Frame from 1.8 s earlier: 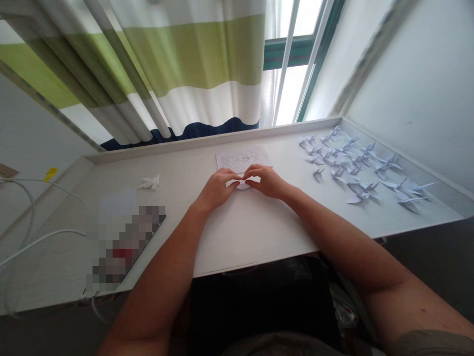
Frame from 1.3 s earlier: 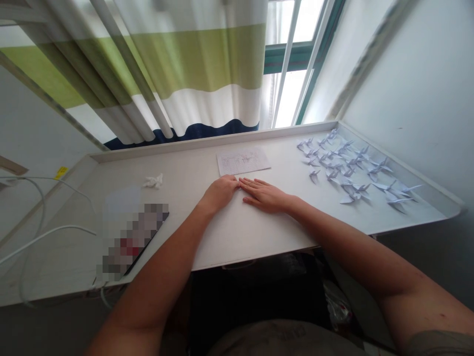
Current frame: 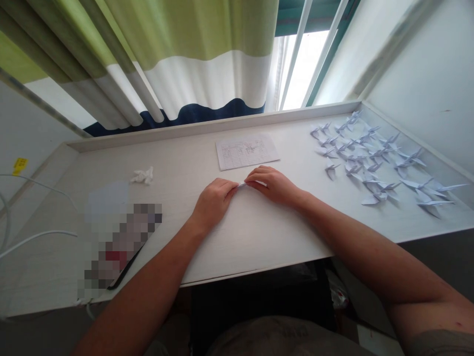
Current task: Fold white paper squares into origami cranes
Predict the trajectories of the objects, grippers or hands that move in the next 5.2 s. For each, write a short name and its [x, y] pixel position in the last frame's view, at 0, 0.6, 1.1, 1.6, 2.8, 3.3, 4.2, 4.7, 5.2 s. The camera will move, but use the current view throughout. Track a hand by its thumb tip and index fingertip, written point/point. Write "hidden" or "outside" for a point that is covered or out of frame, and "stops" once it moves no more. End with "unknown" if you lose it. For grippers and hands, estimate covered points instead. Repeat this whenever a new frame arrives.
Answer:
left hand: [237, 188]/[241, 188] [246, 188]/[243, 191] [239, 187]/[243, 184] [238, 200]/[246, 188] [237, 189]/[242, 189] [241, 192]/[243, 197] [240, 190]/[238, 193] stops
right hand: [247, 183]/[243, 187] [246, 187]/[243, 188] [248, 182]/[247, 185] [248, 193]/[245, 196] [248, 189]/[246, 192] stops

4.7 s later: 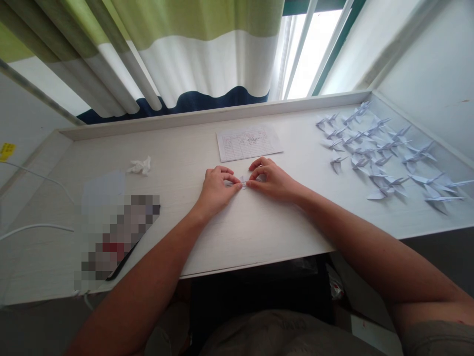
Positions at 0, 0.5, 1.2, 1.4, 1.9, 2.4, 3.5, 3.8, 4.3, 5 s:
left hand: [241, 184]/[240, 186] [239, 181]/[239, 185] [239, 180]/[239, 184] [239, 180]/[238, 184] [239, 181]/[238, 184] [232, 176]/[232, 177] [241, 189]/[247, 190] [238, 187]/[243, 192] [239, 190]/[242, 192] [242, 193]/[243, 196]
right hand: [246, 184]/[250, 187] [246, 185]/[249, 186] [246, 183]/[249, 186] [246, 184]/[249, 185] [245, 179]/[246, 176] [244, 180]/[241, 176] [250, 190]/[245, 193] [251, 189]/[239, 188] [246, 191]/[241, 194] [247, 191]/[246, 196]

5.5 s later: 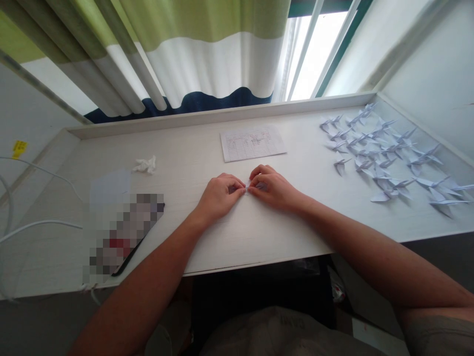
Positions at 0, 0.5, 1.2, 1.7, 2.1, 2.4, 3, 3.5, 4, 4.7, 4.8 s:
partly folded white paper crane: [247, 188] [246, 188] [249, 186] [247, 186] [245, 191] [248, 192] [243, 188] [242, 177] [242, 181] [244, 188] [246, 187]
left hand: [244, 189]/[246, 195] [244, 190]/[245, 194] [243, 187]/[243, 191] [243, 190]/[247, 193] [242, 196]/[246, 197] [243, 190]/[246, 193] [246, 196]/[249, 183] [251, 184]/[243, 168] [245, 175]/[229, 164] [243, 189]/[244, 189] [245, 191]/[248, 190]
right hand: [250, 189]/[251, 194] [249, 189]/[254, 192] [258, 186]/[248, 184] [254, 190]/[243, 192] [254, 195]/[245, 195] [247, 197]/[243, 193] [250, 187]/[251, 190] [248, 175]/[251, 178] [248, 184]/[245, 177] [252, 191]/[246, 192] [253, 190]/[248, 193]

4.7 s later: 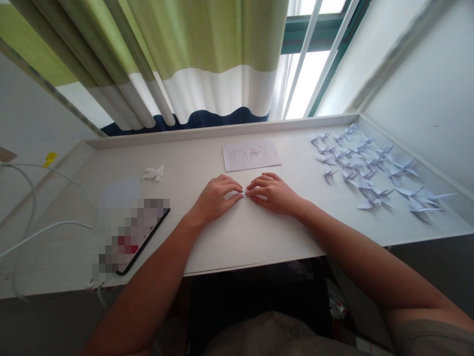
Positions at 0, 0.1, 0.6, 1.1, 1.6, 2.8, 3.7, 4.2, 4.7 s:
left hand: [242, 195]/[243, 195] [244, 197]/[247, 196] [244, 197]/[246, 200] [245, 197]/[247, 199] [243, 193]/[245, 197] [243, 196]/[244, 191] [244, 198]/[246, 200] [249, 203]/[249, 202] [244, 201]/[248, 201]

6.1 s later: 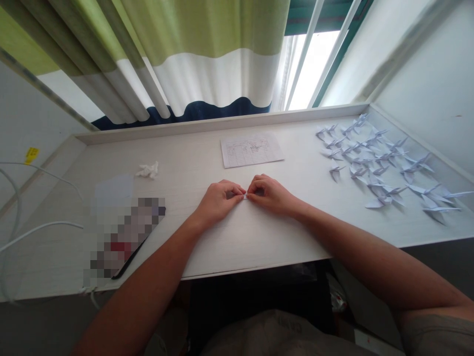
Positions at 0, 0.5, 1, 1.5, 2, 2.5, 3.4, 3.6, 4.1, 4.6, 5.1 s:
partly folded white paper crane: [245, 196] [245, 196] [246, 194] [247, 193] [249, 194] [248, 195] [253, 188] [253, 185] [249, 182] stops
left hand: [243, 196]/[244, 200] [243, 197]/[243, 200] [243, 198]/[244, 199] [248, 196]/[245, 195] [246, 197]/[244, 197] [247, 197]/[244, 198] [252, 193]/[247, 189] [253, 188]/[247, 189] [251, 182]/[244, 183] [255, 189]/[248, 187] [251, 184]/[249, 180]
right hand: [249, 195]/[251, 200] [249, 195]/[250, 196] [250, 192]/[250, 192] [247, 196]/[248, 196] [252, 192]/[252, 189] [251, 196]/[251, 192] [252, 191]/[251, 187] [250, 190]/[252, 180] [251, 183]/[254, 180] [247, 184]/[250, 186] [247, 184]/[249, 182]

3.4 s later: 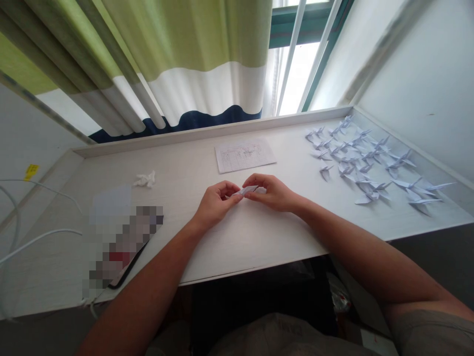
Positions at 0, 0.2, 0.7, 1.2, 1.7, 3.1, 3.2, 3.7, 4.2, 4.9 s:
partly folded white paper crane: [247, 191] [247, 188] [242, 186] [240, 186] [241, 183] stops
left hand: [246, 196]/[241, 193] [246, 191]/[241, 193] [244, 186]/[238, 187] [248, 192]/[242, 191] [244, 187]/[242, 184] [240, 185]/[241, 185] [240, 184]/[241, 185] [245, 187]/[240, 184] [242, 185]/[242, 184] [242, 183]/[240, 181]
right hand: [246, 194]/[245, 190] [243, 193]/[245, 183] [243, 187]/[247, 183] [240, 188]/[244, 189] [240, 188]/[242, 186] stops

